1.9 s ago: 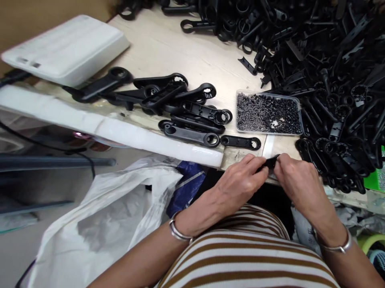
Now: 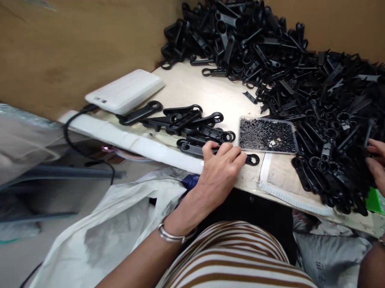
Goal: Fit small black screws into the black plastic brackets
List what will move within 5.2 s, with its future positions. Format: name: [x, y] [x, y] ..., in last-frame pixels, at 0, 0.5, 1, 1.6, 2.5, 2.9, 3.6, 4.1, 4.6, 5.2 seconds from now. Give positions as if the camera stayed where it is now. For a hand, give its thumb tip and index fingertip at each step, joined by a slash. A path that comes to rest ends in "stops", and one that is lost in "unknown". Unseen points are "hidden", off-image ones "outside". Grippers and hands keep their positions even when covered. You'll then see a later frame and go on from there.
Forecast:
black plastic bracket: [244, 158] [254, 167] [255, 170] [257, 171] stops
left hand: [243, 158]/[245, 160] [252, 167]/[251, 173] [255, 171]/[254, 175] [256, 174]/[255, 177] [249, 177]/[251, 180] [250, 176]/[252, 180] [250, 179]/[252, 182] [257, 138]/[256, 146] [262, 135]/[260, 143] [258, 134]/[268, 138]

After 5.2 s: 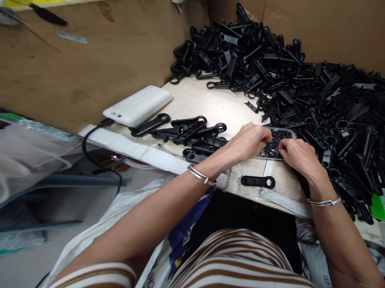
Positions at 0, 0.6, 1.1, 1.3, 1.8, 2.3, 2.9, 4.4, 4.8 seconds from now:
small black screw: hidden [280, 152] [282, 159] [278, 161] [277, 164] [276, 166] [277, 169] hidden hidden
left hand: [259, 143]/[269, 146] [273, 149]/[271, 142] [274, 158]/[268, 152] [274, 159]/[266, 153] [281, 163]/[270, 160] [282, 168]/[270, 164] [279, 172]/[275, 170] [256, 191]/[258, 196] [256, 191]/[258, 194]
right hand: [283, 148]/[281, 153] [279, 153]/[282, 151] [282, 162]/[282, 155] [281, 164]/[281, 158] [275, 168]/[281, 164] [275, 170]/[276, 168] [279, 172]/[275, 172] [270, 187]/[269, 194] [271, 185]/[270, 192]

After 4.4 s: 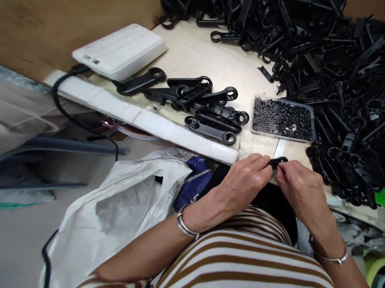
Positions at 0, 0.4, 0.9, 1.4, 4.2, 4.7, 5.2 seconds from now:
black plastic bracket: [273, 163] [272, 164] [272, 163] [281, 164] hidden hidden hidden
black plastic bracket: [219, 97] [219, 97] [219, 97] [219, 97] [244, 108] [283, 158] [284, 157]
left hand: [267, 170]/[267, 175] [267, 170]/[268, 173] [268, 168]/[267, 175] [276, 174]/[281, 176] [241, 112]/[251, 112] [269, 154]/[271, 160] [259, 117]/[260, 129]
right hand: [281, 168]/[279, 174] [283, 165]/[279, 172] [282, 167]/[279, 172] [285, 167]/[291, 154] unknown

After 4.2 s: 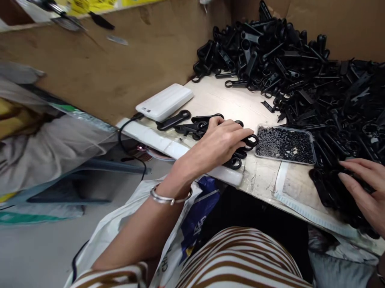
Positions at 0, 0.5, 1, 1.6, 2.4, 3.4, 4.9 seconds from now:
black plastic bracket: [245, 142] [281, 181] stops
small black screw: hidden hidden hidden hidden [291, 152] [293, 165] [304, 172]
left hand: [246, 141]/[254, 140] [272, 176]/[274, 182] [261, 143]/[263, 153] [277, 143]/[276, 151] [282, 151]/[284, 151] [289, 165]/[292, 169] [292, 172]/[296, 175]

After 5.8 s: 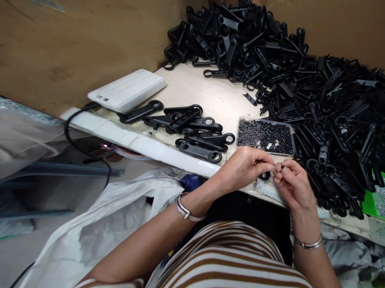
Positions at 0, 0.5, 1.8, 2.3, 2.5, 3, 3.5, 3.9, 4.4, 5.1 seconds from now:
black plastic bracket: [262, 174] [262, 174] hidden hidden hidden hidden [260, 172] [253, 170] stops
small black screw: [282, 167] [280, 169] [277, 172] [278, 173] [278, 173] [276, 175] [278, 175] [285, 179] [288, 185] [282, 191]
left hand: [271, 166]/[274, 171] [272, 168]/[276, 173] [273, 171]/[277, 177] [273, 173]/[276, 179] [272, 173]/[276, 178] [271, 175]/[274, 181] [250, 172]/[250, 174] [268, 188]/[267, 186] [266, 187]/[265, 190] [278, 188]/[277, 193]
right hand: [282, 171]/[283, 165] [282, 171]/[280, 165] [279, 175]/[274, 173] [280, 175]/[277, 173] [280, 176]/[276, 175] [278, 178]/[274, 176] [281, 177]/[278, 176] [286, 181]/[285, 179] [290, 187]/[289, 184] [283, 193]/[283, 188]

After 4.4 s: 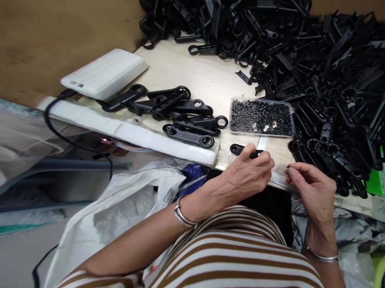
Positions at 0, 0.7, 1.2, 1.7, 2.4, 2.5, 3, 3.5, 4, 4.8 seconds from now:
black plastic bracket: [248, 152] [248, 152] [248, 152] [248, 152] [248, 152] [248, 152] [258, 156] [260, 157] stops
small black screw: [287, 167] [279, 173] [278, 174] [270, 177] [257, 178] [257, 177] [273, 168] stops
left hand: [263, 170]/[263, 174] [274, 170]/[274, 175] [272, 171]/[275, 177] [266, 176]/[268, 182] [256, 180]/[257, 182] [256, 180]/[257, 182] [257, 154]/[259, 156] [258, 154]/[262, 159] [260, 156]/[262, 162] [258, 156]/[263, 163]
right hand: [288, 169]/[288, 167] [281, 175]/[280, 171] [280, 176]/[277, 175] [273, 182]/[267, 180] [261, 182]/[256, 180] [260, 181]/[256, 178] [273, 172]/[271, 169] [275, 169]/[272, 169] stops

